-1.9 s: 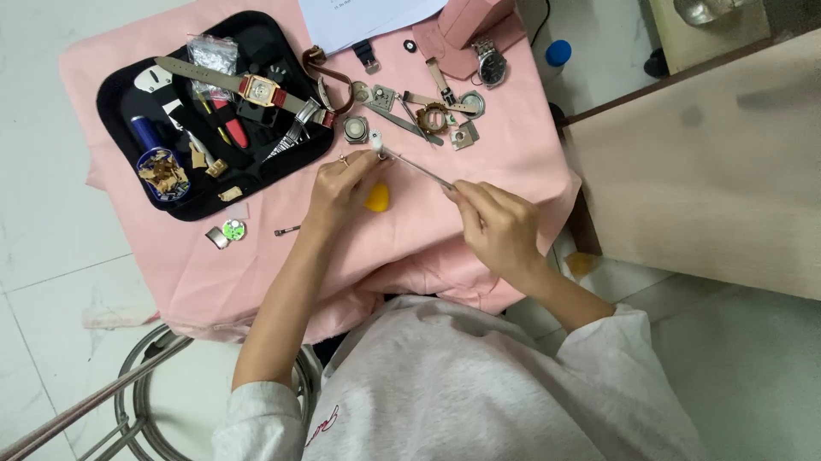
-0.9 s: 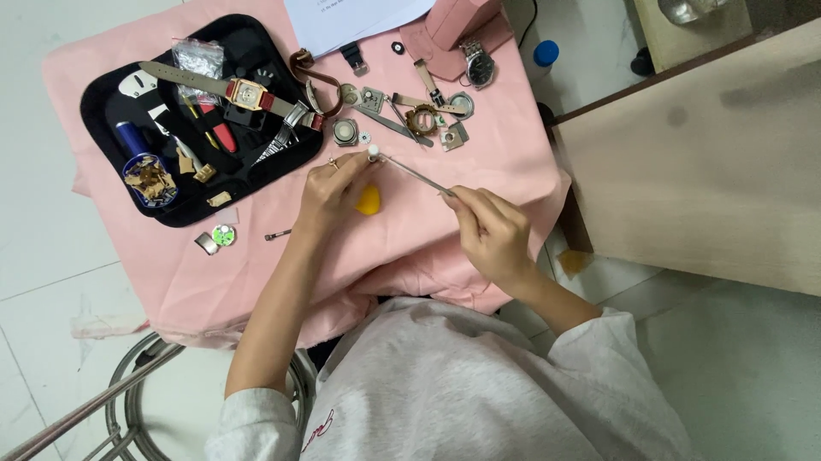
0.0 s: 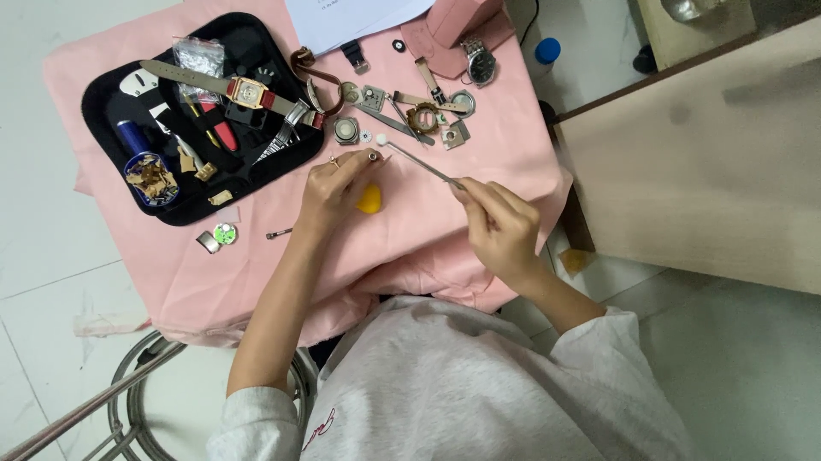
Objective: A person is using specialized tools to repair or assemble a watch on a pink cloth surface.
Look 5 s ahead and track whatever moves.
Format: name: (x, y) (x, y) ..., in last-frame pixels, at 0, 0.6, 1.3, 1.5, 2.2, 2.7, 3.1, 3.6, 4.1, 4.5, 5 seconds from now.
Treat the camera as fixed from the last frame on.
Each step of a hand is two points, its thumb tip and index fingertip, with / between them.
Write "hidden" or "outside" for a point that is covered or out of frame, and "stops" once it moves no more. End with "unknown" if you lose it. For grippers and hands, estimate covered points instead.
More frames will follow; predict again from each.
small watchmaker's hammer: (425, 165) (417, 165) (425, 164) (427, 163) (433, 164) (441, 174) (435, 174) (434, 173) (432, 167) (434, 171) (439, 161)
thin metal watch band piece: (373, 156) (375, 155) (376, 156) (377, 158) (375, 156) (363, 147) (359, 147) (362, 148) (375, 158) stops

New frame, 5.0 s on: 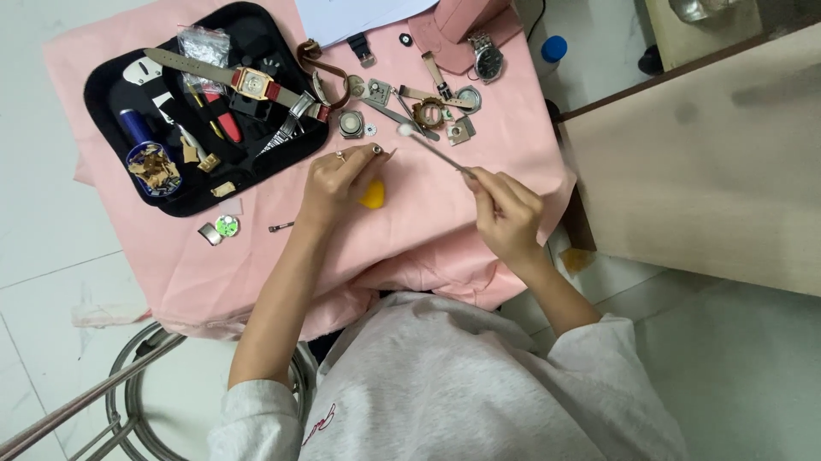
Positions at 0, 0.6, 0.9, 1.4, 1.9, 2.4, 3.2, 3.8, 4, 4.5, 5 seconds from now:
small watchmaker's hammer: (443, 156) (466, 196) stops
thin metal pin punch: hidden hidden (402, 105) (417, 129) (394, 165) (385, 162) stops
left hand: (378, 154)/(375, 151) (373, 155)/(371, 148) (374, 162)/(368, 144) (367, 158)/(369, 136) (373, 153)/(378, 140) (374, 153)/(379, 139) (374, 153)/(380, 139) (372, 153)/(377, 136) (369, 155)/(371, 125) (371, 184)/(378, 161) (373, 174)/(376, 160)
right hand: (471, 176)/(463, 172) (416, 136)/(420, 127) (391, 109)/(397, 107) (414, 134)/(457, 73) (409, 158)/(404, 147) (399, 160)/(389, 156) (398, 162)/(393, 155) (396, 162)/(388, 156) (396, 160)/(388, 152) (395, 160)/(388, 148) (394, 159)/(391, 146)

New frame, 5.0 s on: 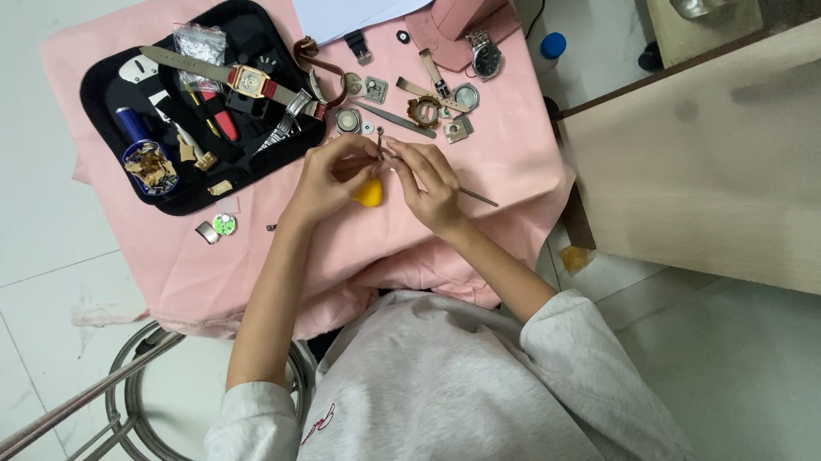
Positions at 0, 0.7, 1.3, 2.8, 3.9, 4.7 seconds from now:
small watchmaker's hammer: (464, 192) (464, 192) (464, 192) (445, 174) (437, 167) (444, 169)
right hand: (392, 155)/(389, 142) (393, 152)/(383, 140) (394, 162)/(395, 135) (488, 188)/(481, 200) (478, 186)/(471, 198) (465, 170)/(469, 159)

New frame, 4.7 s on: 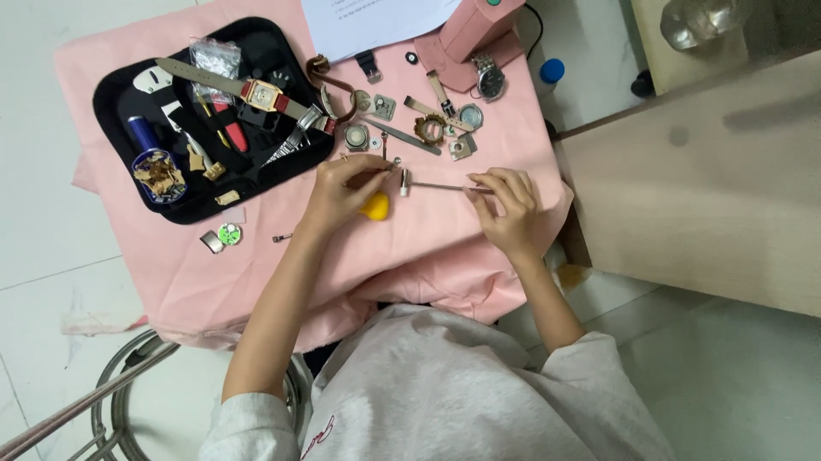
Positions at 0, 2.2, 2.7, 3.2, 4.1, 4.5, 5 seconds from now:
small watchmaker's hammer: (446, 187) (468, 179) stops
left hand: (386, 175)/(387, 168) (384, 173)/(388, 166) (384, 172)/(387, 164) (380, 176)/(384, 162) (378, 177)/(382, 151) (376, 169)/(380, 140) (363, 148)/(387, 121)
right hand: (466, 188)/(470, 178) outside unknown

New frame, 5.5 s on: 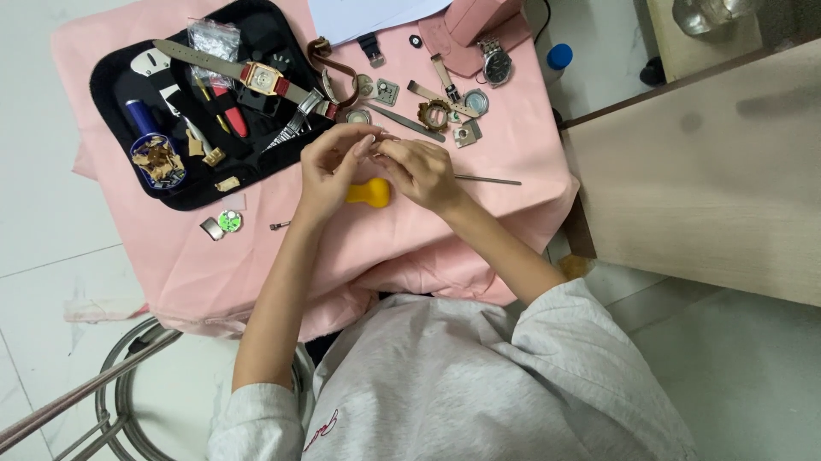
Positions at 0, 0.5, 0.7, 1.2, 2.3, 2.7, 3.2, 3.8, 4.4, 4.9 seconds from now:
left hand: (366, 141)/(380, 128) (370, 141)/(374, 132) (370, 140)/(377, 132) (364, 137)/(382, 124) (376, 163)/(385, 144) (376, 166)/(381, 147) stops

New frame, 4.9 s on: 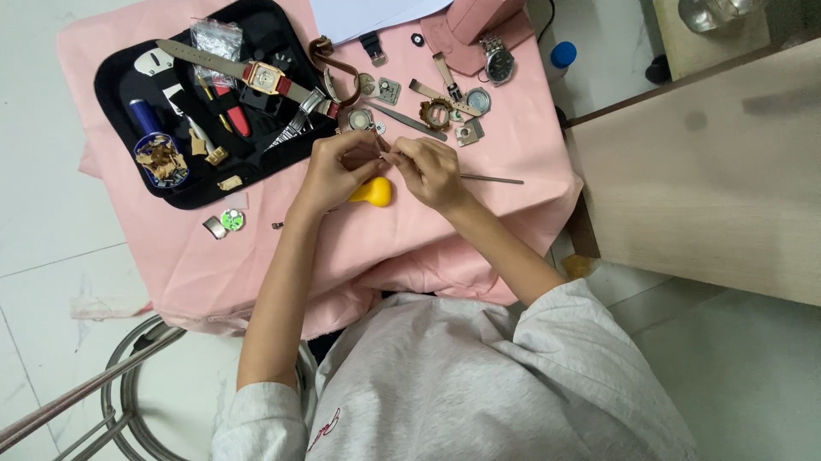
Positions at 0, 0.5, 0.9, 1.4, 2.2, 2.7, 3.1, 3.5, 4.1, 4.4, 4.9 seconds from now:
thin metal watch band piece: (378, 142) (380, 143) (382, 148) (381, 153) (369, 155) (373, 145) (398, 145) (399, 134) (390, 141) (386, 144) (386, 146)
left hand: (382, 167)/(380, 151) (380, 167)/(380, 152) (379, 166)/(378, 153) (380, 169)/(379, 159) (378, 169)/(389, 122) (379, 163)/(382, 108) (384, 164)/(390, 112) (384, 161)/(395, 134) (378, 162)/(390, 148) stops
right hand: (390, 150)/(391, 148) (391, 150)/(391, 149) (392, 148)/(391, 148) (389, 140)/(390, 147) (389, 142)/(388, 148) (401, 133)/(395, 144) (402, 137)/(398, 147) (400, 138)/(395, 145) (384, 158)/(381, 149) (383, 162)/(382, 152) (384, 155)/(383, 148)

